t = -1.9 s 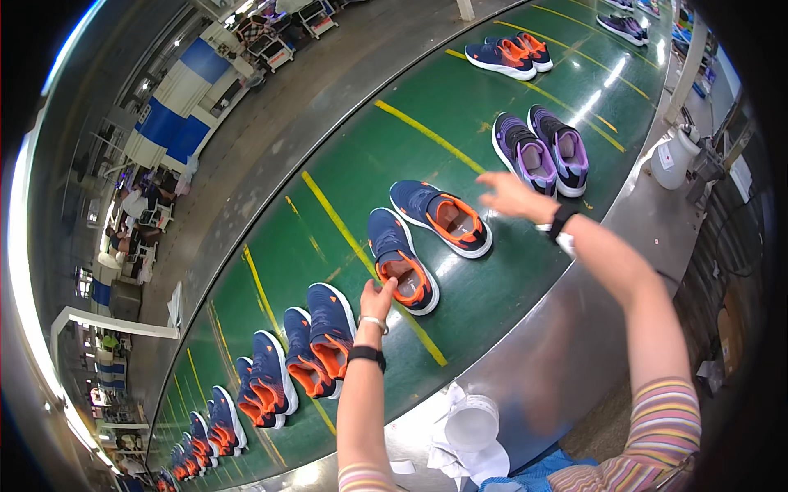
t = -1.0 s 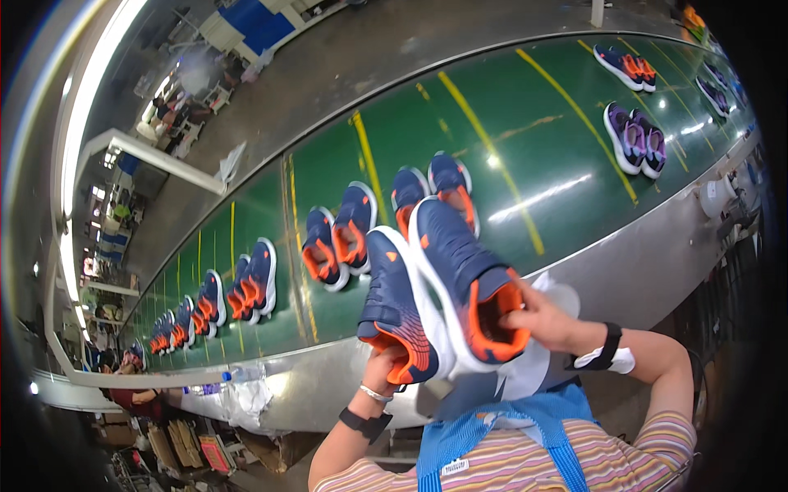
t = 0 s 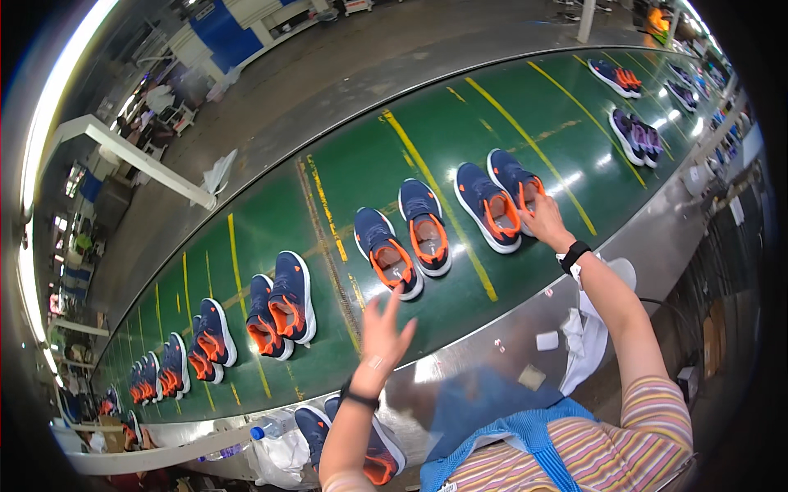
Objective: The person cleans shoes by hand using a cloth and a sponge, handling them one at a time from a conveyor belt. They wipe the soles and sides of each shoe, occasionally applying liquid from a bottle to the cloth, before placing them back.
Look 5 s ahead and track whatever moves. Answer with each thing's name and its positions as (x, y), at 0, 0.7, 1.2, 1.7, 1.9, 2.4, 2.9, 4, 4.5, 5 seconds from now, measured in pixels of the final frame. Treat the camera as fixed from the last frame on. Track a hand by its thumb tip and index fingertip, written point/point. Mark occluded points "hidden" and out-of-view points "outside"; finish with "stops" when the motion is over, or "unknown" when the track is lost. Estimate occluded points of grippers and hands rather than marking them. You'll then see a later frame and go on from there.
navy and orange sneaker: (488, 207) (431, 372) (415, 413) (402, 416) (410, 404) (414, 405) (409, 417) (409, 410) (405, 417) (374, 414)
navy and orange sneaker: (517, 187) (480, 336) (470, 374) (470, 374) (458, 374) (474, 389) (473, 404) (459, 398) (463, 398) (455, 381)
navy and orange sneaker: (387, 252) (316, 306) (331, 314) stops
navy and orange sneaker: (424, 226) (353, 294) (363, 299) stops
beige sponge block: (531, 378) (531, 378) (520, 376) (552, 325) (545, 335) stops
left hand: (411, 323)/(396, 288) (352, 346)/(330, 317) (435, 437)/(410, 425) (412, 434)/(401, 425) (413, 427)/(398, 411) (393, 418)/(405, 407) (404, 436)/(390, 415) (393, 421)/(385, 404) (378, 420)/(383, 414) (341, 409)/(365, 402)
right hand: (519, 212)/(534, 200) (482, 392)/(489, 382) (521, 394)/(516, 374) (530, 367)/(538, 336) (467, 400)/(477, 360) (495, 401)/(487, 388) (499, 412)/(495, 384) (480, 397)/(471, 379) (480, 389)/(470, 379) (474, 372)/(459, 370)

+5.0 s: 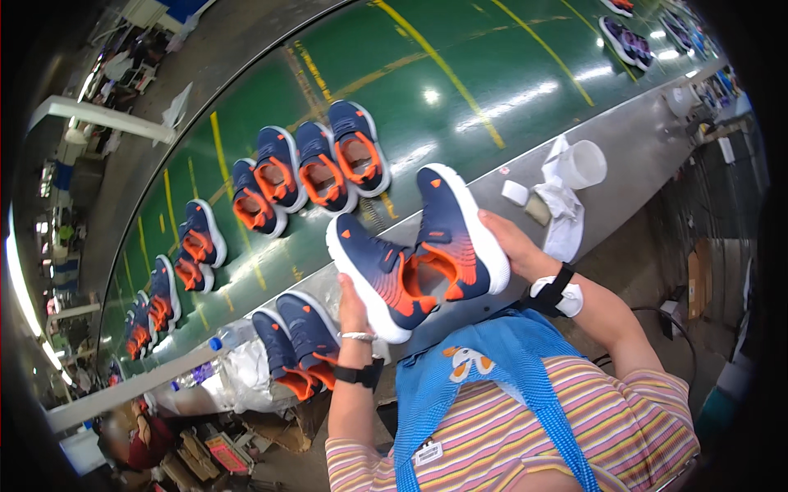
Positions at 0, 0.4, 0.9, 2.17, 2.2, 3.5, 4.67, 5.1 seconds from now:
navy and orange sneaker: (376, 277) (388, 270) (393, 280) (387, 271) (386, 272) (365, 331) (377, 331) (362, 346)
navy and orange sneaker: (459, 234) (458, 232) (445, 257) (428, 257) (431, 257) (421, 262) stops
small white cloth: (557, 200) (557, 200) (557, 200) (557, 200) (557, 200) (526, 210) (608, 210) (413, 343)
left hand: (339, 273)/(364, 266) (349, 273)/(376, 258) (387, 313)/(385, 297) (383, 302)/(369, 279) (383, 301)/(369, 278) (356, 312)/(371, 312) (366, 342)/(377, 339) (352, 377)/(360, 359)
right hand: (481, 213)/(463, 217) (480, 218)/(455, 222) (471, 276)/(459, 259) (459, 295)/(466, 268) (458, 301)/(463, 275) (521, 215)/(523, 208) (594, 184)/(592, 174) (375, 326)/(375, 321)

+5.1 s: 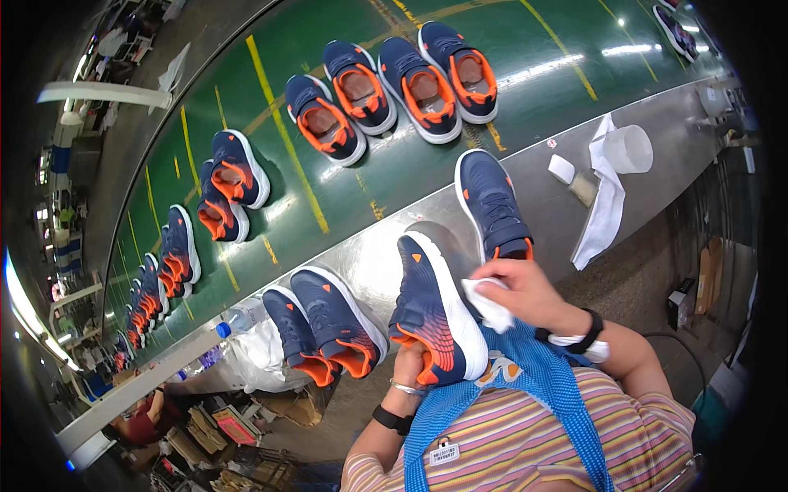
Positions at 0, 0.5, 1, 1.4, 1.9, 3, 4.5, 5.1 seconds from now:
navy and orange sneaker: (436, 309) (441, 312) (440, 314) (436, 314) (430, 317) (426, 321) (406, 297) (372, 296)
small white cloth: (489, 303) (432, 276) (423, 263) (418, 284) (410, 289) (397, 293) (405, 334) (448, 369)
left hand: (428, 344)/(432, 324) (428, 346)/(429, 326) (426, 351)/(429, 331) (422, 350)/(424, 330) (416, 353)/(419, 334) (412, 354)/(416, 337) (395, 327)/(391, 310) (439, 349)/(416, 326)
right hand: (479, 288)/(474, 283) (441, 277)/(441, 271) (436, 262)/(435, 258) (442, 285)/(437, 283) (434, 284)/(431, 283) (423, 287)/(424, 282) (454, 282)/(451, 273) (451, 322)/(440, 306)

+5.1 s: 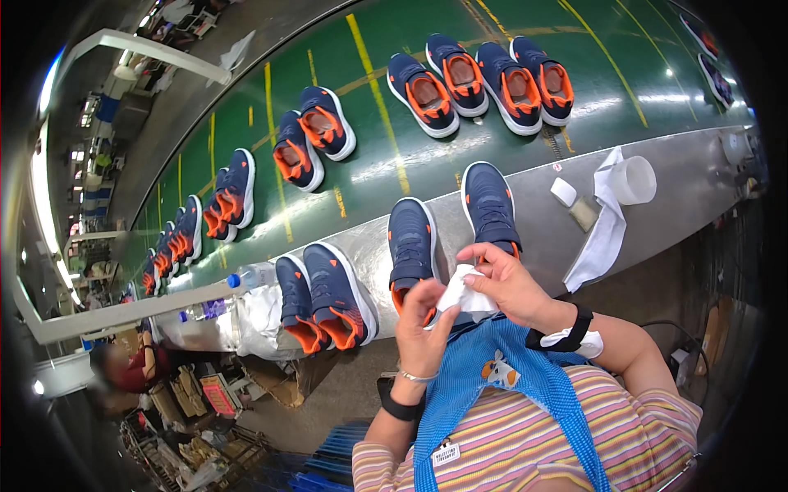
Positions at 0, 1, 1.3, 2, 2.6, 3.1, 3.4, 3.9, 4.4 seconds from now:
navy and orange sneaker: (412, 255) (412, 255) (412, 255) (412, 255) (412, 255) (412, 255) (386, 284) (381, 313) (384, 314)
small white cloth: (465, 293) (320, 258) (301, 250) (308, 245) (410, 253) (429, 284) (428, 283) (405, 275) (396, 278)
clear plastic bottle with blue cap: (252, 278) (259, 286) (257, 252) (236, 228) (227, 284) (234, 295) stops
left hand: (452, 308)/(436, 283) (274, 286)/(246, 285) (273, 262)/(246, 237) (254, 238)/(265, 218) (233, 284)/(211, 279) (275, 315)/(247, 291) (368, 309)/(370, 291) (368, 334)/(373, 319) (370, 338)/(376, 327)
right hand: (469, 277)/(461, 263) (311, 250)/(312, 244) (292, 244)/(290, 240) (292, 230)/(290, 227) (407, 234)/(407, 224) (427, 283)/(429, 276) (423, 284)/(424, 274) (407, 280)/(399, 269) (404, 288)/(397, 282)

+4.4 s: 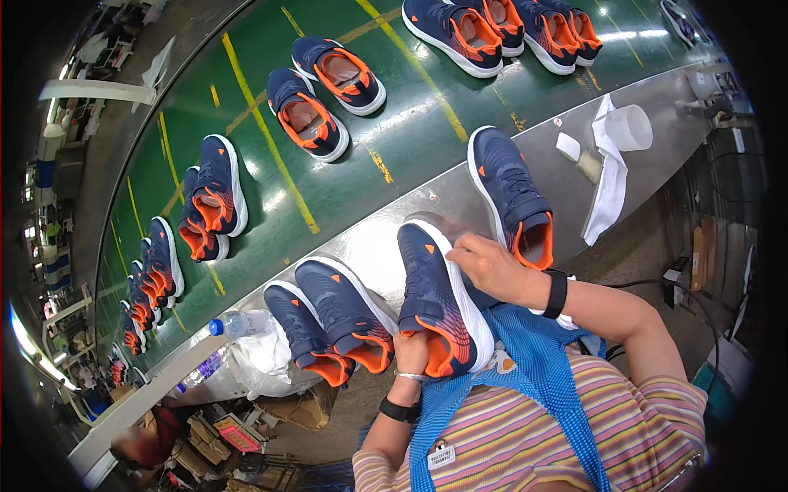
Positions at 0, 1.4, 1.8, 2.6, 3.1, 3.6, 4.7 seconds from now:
navy and orange sneaker: (442, 299) (439, 299) (436, 302) (431, 304) (424, 311) (413, 313) (414, 307)
small white cloth: (452, 255) (456, 250) (453, 262) (438, 258) (441, 257) (424, 248) (445, 269)
left hand: (424, 328)/(427, 314) (423, 325)/(427, 316) (424, 326)/(426, 315) (419, 330)/(419, 316) (412, 329)/(414, 313) (404, 325)/(404, 311) (411, 320)/(404, 297)
right hand: (465, 264)/(455, 259) (451, 256)/(455, 250) (450, 267)/(451, 259) (440, 264)/(434, 254) (438, 268)/(435, 256) (422, 257)/(419, 240) (430, 269)/(437, 261)

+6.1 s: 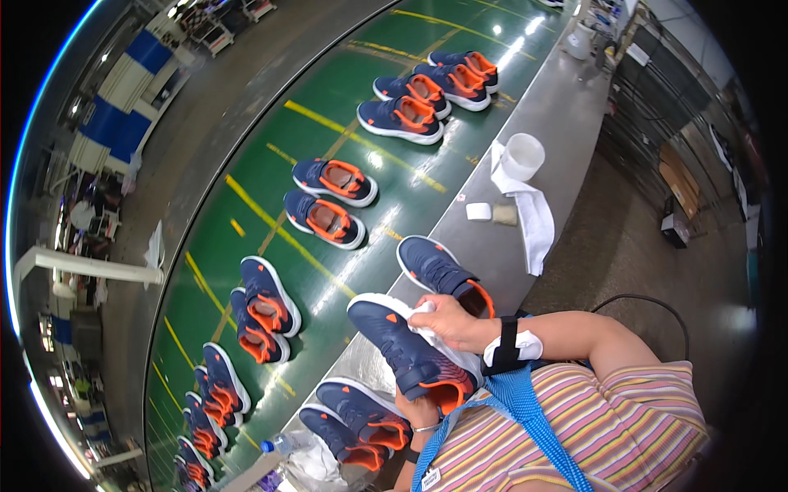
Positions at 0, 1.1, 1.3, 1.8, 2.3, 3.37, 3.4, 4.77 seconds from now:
navy and orange sneaker: (411, 351) (406, 323) (408, 276) (500, 29) (479, 36) stops
navy and orange sneaker: (445, 276) (434, 288) (447, 237) (524, 24) (501, 31) stops
navy and orange sneaker: (400, 119) (400, 119) (400, 119) (400, 119) (388, 133) (382, 361) (379, 369) (379, 411)
navy and orange sneaker: (414, 95) (414, 95) (414, 95) (414, 95) (413, 101) (413, 317) (409, 327) (402, 378)
navy and orange sneaker: (324, 219) (324, 219) (324, 219) (324, 219) (324, 219) (324, 219) (324, 219) (448, 326)
navy and orange sneaker: (335, 182) (335, 182) (335, 182) (335, 182) (335, 182) (335, 182) (335, 182) (454, 279)
left hand: (418, 375)/(416, 365) (414, 348)/(393, 331) (363, 341)/(358, 329) (439, 239)/(424, 237) (444, 129)/(420, 119) (465, 368)/(446, 362) (459, 377)/(440, 371) (469, 342)/(432, 347)
right hand: (409, 322)/(410, 316) (449, 347)/(442, 345) (462, 296)/(441, 277) (520, 42)/(508, 33) (506, 92)/(483, 81) (550, 141)/(533, 128) (540, 152)/(522, 139) (489, 295)/(470, 270)

